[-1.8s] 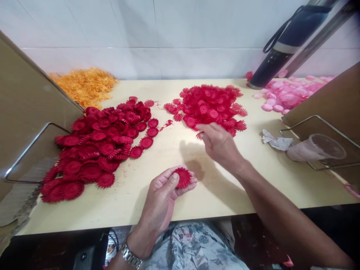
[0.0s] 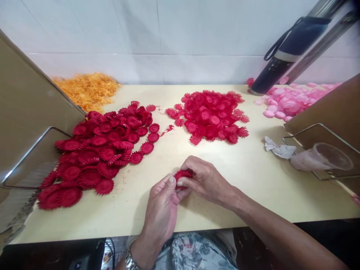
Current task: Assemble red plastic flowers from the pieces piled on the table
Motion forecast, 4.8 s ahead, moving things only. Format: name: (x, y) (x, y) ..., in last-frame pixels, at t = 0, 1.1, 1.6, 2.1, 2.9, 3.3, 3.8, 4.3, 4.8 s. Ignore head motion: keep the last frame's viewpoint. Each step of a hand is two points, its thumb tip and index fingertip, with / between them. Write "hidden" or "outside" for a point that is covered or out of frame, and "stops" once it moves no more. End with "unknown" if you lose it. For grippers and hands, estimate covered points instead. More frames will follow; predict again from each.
stack of red plastic flower pieces: (183, 177) (182, 181) (181, 178) (180, 189) (177, 182) (175, 177) (182, 183) (176, 176) (181, 184)
single thin red flower piece: hidden hidden hidden hidden hidden hidden (184, 165) (199, 146) hidden
left hand: (180, 175)/(186, 174) (181, 178)/(188, 176) (184, 179)/(183, 178) (175, 173)/(177, 189) (182, 175)/(177, 182) (178, 167)/(175, 180) (183, 166)/(184, 181) (183, 171)/(179, 179) (182, 163)/(179, 186)
right hand: (179, 180)/(182, 180) (183, 175)/(181, 181) (186, 173)/(187, 179) (178, 180)/(184, 190) (205, 132)/(199, 128) (180, 176)/(182, 171) (188, 163)/(192, 168) (205, 144)/(207, 150) (186, 168)/(185, 165)

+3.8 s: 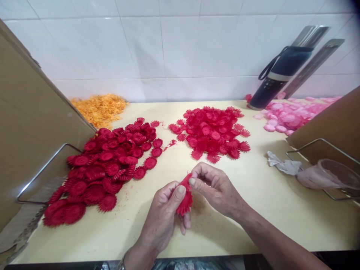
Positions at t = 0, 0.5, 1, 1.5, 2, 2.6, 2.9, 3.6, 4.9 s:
stack of red plastic flower pieces: (184, 201) (178, 193) (183, 202) (181, 191) (180, 196) (182, 191) (177, 192) (182, 189) (178, 199)
single thin red flower piece: (186, 182) (200, 162) hidden hidden hidden hidden hidden hidden hidden
left hand: (185, 183)/(186, 198) (185, 187)/(181, 196) (183, 179)/(181, 203) (185, 188)/(185, 199) (184, 184)/(182, 199) (188, 189)/(186, 194) (184, 184)/(179, 196) (187, 186)/(186, 194) (186, 186)/(181, 200)
right hand: (190, 180)/(194, 185) (206, 161)/(209, 166) (188, 185)/(187, 182) (217, 147)/(208, 142) (185, 187)/(188, 187) (215, 143)/(212, 147) (207, 148)/(203, 150) (216, 143)/(212, 142) (194, 170)/(191, 172)

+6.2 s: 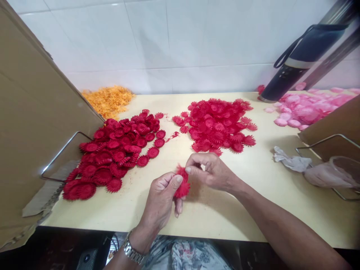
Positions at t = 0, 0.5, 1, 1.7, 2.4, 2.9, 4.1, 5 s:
stack of red plastic flower pieces: (182, 186) (178, 183) (181, 181) (178, 186) (179, 183) (178, 189) (174, 181) (178, 177)
left hand: (183, 174)/(183, 188) (184, 177)/(179, 186) (188, 178)/(184, 184) (185, 174)/(180, 187) (183, 180)/(182, 184) (184, 171)/(177, 187) (179, 175)/(174, 185) (181, 175)/(184, 181)
right hand: (188, 168)/(191, 174) (208, 142)/(204, 142) (189, 164)/(193, 171) (186, 171)/(189, 175) (218, 138)/(218, 146) (180, 181)/(188, 179) (209, 140)/(206, 144) (184, 173)/(186, 175)

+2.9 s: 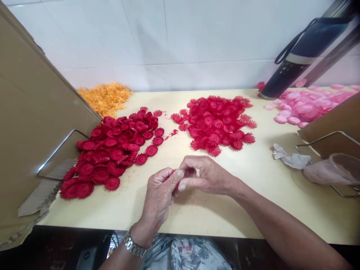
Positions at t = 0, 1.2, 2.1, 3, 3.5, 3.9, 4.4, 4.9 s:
stack of red plastic flower pieces: (177, 187) (172, 179) (177, 175) (188, 162) (189, 167) (183, 170) (180, 166) (176, 167)
left hand: (182, 169)/(176, 185) (177, 174)/(173, 183) (179, 174)/(182, 179) (193, 165)/(189, 165) (189, 166)/(187, 171) (180, 167)/(177, 171) (179, 170)/(180, 172) (180, 169)/(178, 177)
right hand: (178, 179)/(186, 177) (208, 137)/(205, 142) (182, 171)/(185, 173) (190, 154)/(199, 167) (189, 161)/(194, 166) (213, 129)/(210, 123) (182, 163)/(183, 171) (182, 166)/(176, 167)

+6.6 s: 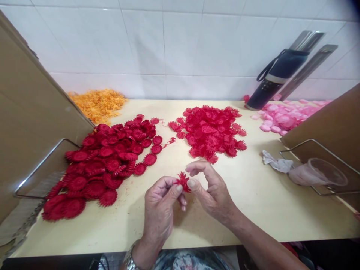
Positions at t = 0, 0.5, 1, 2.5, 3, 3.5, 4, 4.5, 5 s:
stack of red plastic flower pieces: (150, 160) (150, 160) (150, 160) (161, 176) (179, 177) (197, 178) (194, 181) (183, 183) (182, 184)
left hand: (185, 183)/(182, 188) (178, 184)/(172, 189) (199, 129)/(200, 127) (164, 169)/(167, 164) unknown
right hand: (189, 179)/(186, 174) (207, 163)/(206, 172) (224, 123)/(220, 123) (192, 187)/(185, 186) (334, 179)/(333, 166) unknown

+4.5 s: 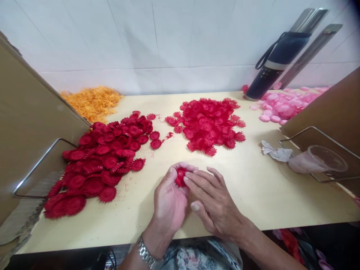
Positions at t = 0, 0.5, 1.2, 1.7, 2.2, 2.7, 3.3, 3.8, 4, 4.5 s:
stack of red plastic flower pieces: (181, 177) (180, 179) (188, 182) (186, 192) (194, 192) (192, 192) (189, 192) (186, 198) (187, 195) (183, 198)
left hand: (177, 169)/(185, 167) (172, 168)/(182, 168) (185, 180)/(186, 171) (188, 186)/(187, 192) (197, 199)/(195, 207) (192, 198)/(190, 188) (184, 191)/(185, 199) (187, 199)/(185, 195) (183, 194)/(183, 196) (178, 186)/(180, 192)
right hand: (193, 202)/(182, 182) (191, 209)/(179, 188) (190, 178)/(189, 179) (183, 206)/(183, 187) (192, 187)/(196, 197) (192, 201)/(188, 182) (188, 198)/(183, 193) (189, 203)/(182, 198) (189, 194)/(182, 198) (189, 201)/(176, 192)

